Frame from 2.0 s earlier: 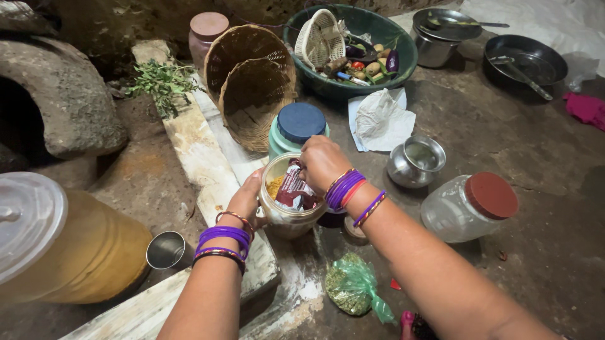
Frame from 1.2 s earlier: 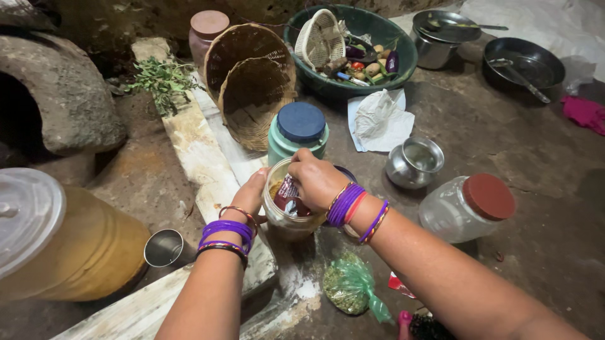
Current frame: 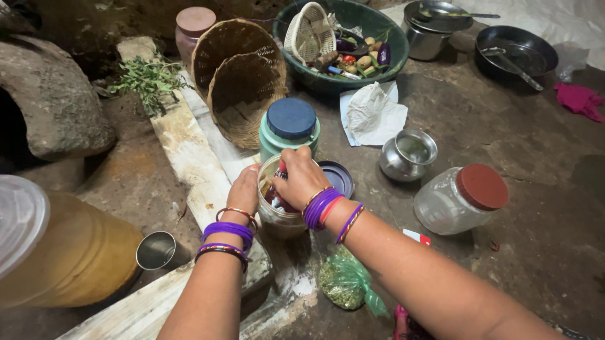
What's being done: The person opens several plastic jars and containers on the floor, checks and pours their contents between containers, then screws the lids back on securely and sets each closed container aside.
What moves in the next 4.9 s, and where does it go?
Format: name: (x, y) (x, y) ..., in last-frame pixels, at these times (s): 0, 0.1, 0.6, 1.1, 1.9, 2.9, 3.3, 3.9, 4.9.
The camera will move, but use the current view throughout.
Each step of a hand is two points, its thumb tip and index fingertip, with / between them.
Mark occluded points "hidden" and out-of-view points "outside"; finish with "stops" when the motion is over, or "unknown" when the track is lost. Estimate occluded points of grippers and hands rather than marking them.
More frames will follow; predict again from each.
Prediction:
maroon and white foil packet: (279, 187) (279, 186) (279, 183) (279, 184) (279, 179) (282, 176) (279, 173) (292, 172) (347, 146)
left hand: (251, 167)/(265, 166) (251, 167)/(264, 166) (250, 167)/(263, 166) (250, 168)/(264, 165) (253, 168)/(264, 166) (265, 161)/(273, 155) (264, 160)/(274, 157) (257, 159)/(273, 156) (259, 159)/(273, 155)
right hand: (271, 180)/(286, 164) (276, 177)/(287, 161) (284, 174)/(288, 164) (277, 172)/(289, 156) (273, 182)/(286, 158) (268, 168)/(291, 160) (264, 179)/(280, 158) (289, 149)/(305, 133) (368, 136)/(357, 137)

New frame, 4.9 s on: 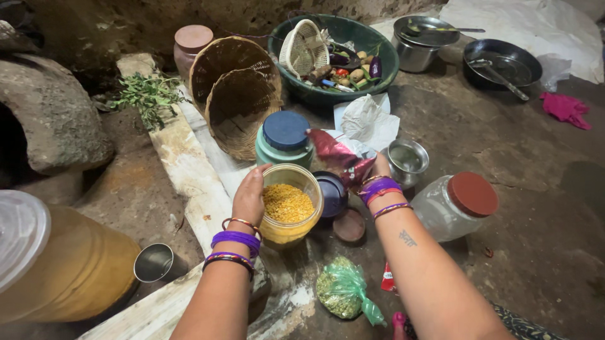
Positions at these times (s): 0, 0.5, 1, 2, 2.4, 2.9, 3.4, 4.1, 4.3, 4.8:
clear plastic jar of yellow lentils: (287, 206) (286, 206) (285, 204) (285, 221) (286, 232) (295, 232) (298, 236) (295, 245) (294, 245) (290, 244)
maroon and white foil packet: (342, 157) (351, 151) (341, 174) stops
left hand: (255, 172)/(269, 167) (255, 171)/(268, 167) (255, 170)/(268, 166) (260, 195)/(272, 180) (260, 211)/(273, 194) (276, 214)/(281, 197) (275, 217)/(275, 202) (274, 229)/(275, 214) stops
right hand: (361, 146)/(351, 147) (371, 164)/(365, 160) (362, 167)/(362, 172) (302, 192)/(304, 188) (304, 204)/(309, 200) (317, 202)/(314, 192) (312, 202)/(311, 196) (281, 257)/(270, 235) (280, 263)/(272, 255) (298, 272)/(288, 272)

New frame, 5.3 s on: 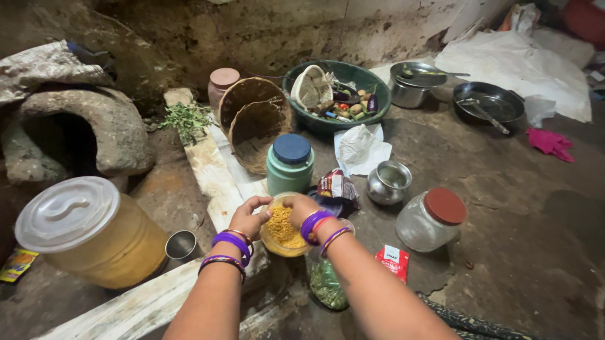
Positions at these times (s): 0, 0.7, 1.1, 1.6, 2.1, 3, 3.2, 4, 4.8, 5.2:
right hand: (294, 214)/(283, 203) (299, 221)/(291, 225) (280, 240)/(274, 219) (288, 250)/(279, 243) (294, 213)/(285, 211) (295, 248)/(284, 250) (290, 252)/(278, 251) (280, 242)/(270, 236) (291, 215)/(280, 207) (292, 198)/(287, 200)

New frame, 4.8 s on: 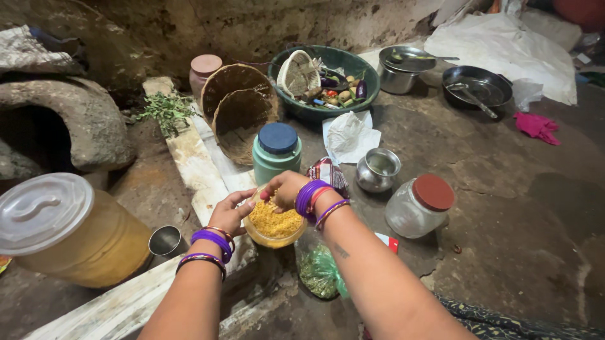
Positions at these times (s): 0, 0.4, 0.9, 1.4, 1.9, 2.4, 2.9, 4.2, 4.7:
clear plastic jar of yellow lentils: (275, 217) (275, 216) (274, 218) (276, 221) (272, 220) (273, 221) (271, 215) (270, 204) (269, 207)
dark grey-blue round jar lid: (308, 195) (308, 195) (308, 195) (308, 195) (308, 195) (308, 195) (308, 195) (308, 192) (305, 176)
left hand: (253, 203)/(256, 194) (253, 203)/(255, 193) (254, 203)/(257, 194) (257, 208)/(260, 196) (251, 204)/(254, 193) (253, 204)/(255, 194) (251, 199)/(254, 190) (243, 185)/(246, 178) (243, 185)/(246, 178)
right hand: (275, 207)/(263, 200) (276, 190)/(270, 192) (266, 211)/(260, 208) (277, 242)/(265, 236) (275, 203)/(263, 200) (267, 194)/(264, 195) (277, 192)/(256, 179) (311, 210)/(308, 207) (304, 185)/(308, 179)

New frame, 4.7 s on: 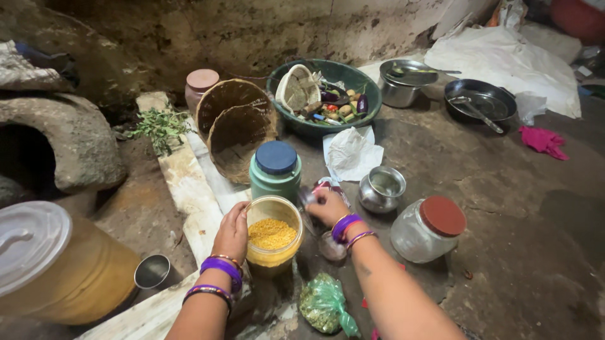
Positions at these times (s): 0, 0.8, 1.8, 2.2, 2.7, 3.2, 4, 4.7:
dark grey-blue round jar lid: (310, 199) (325, 176) (275, 222) (267, 227) (263, 228) stops
left hand: (243, 213)/(247, 204) (244, 214)/(247, 204) (224, 206)/(244, 207) (241, 205)/(254, 199) (234, 210)/(253, 204) (232, 208)/(250, 205) stops
right hand: (308, 209)/(313, 202) (355, 169)/(344, 166) (291, 193)/(293, 203) (261, 225)/(270, 191) (253, 260)/(255, 197) (238, 240)/(275, 193) (245, 227)/(275, 201) (246, 226)/(275, 202)

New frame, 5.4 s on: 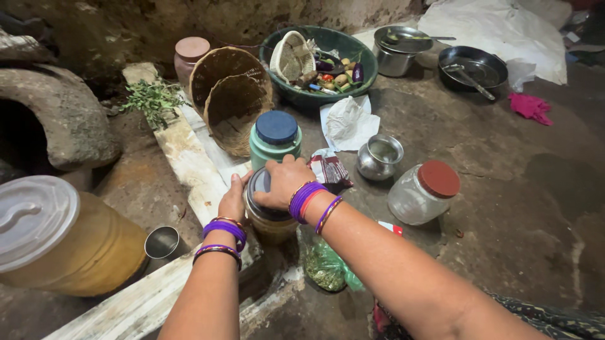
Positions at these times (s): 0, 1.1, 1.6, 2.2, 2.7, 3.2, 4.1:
clear plastic jar of yellow lentils: (272, 208) (275, 206) (277, 203) (277, 194) (278, 191) (278, 181) (285, 162)
dark grey-blue round jar lid: (271, 193) (275, 187) (276, 187) (277, 181) (278, 177) (275, 164) (284, 151)
left hand: (234, 172)/(253, 172) (254, 170)/(252, 169) (265, 168)/(258, 165) (240, 161)/(262, 161) (243, 161)/(261, 160) (270, 164)/(254, 157) (278, 138)/(248, 133)
right hand: (256, 197)/(273, 170) (267, 189)/(277, 160) (288, 171)/(291, 164) (268, 211)/(266, 156) (267, 206)/(268, 155) (268, 181)/(284, 141) (304, 139)/(293, 144)

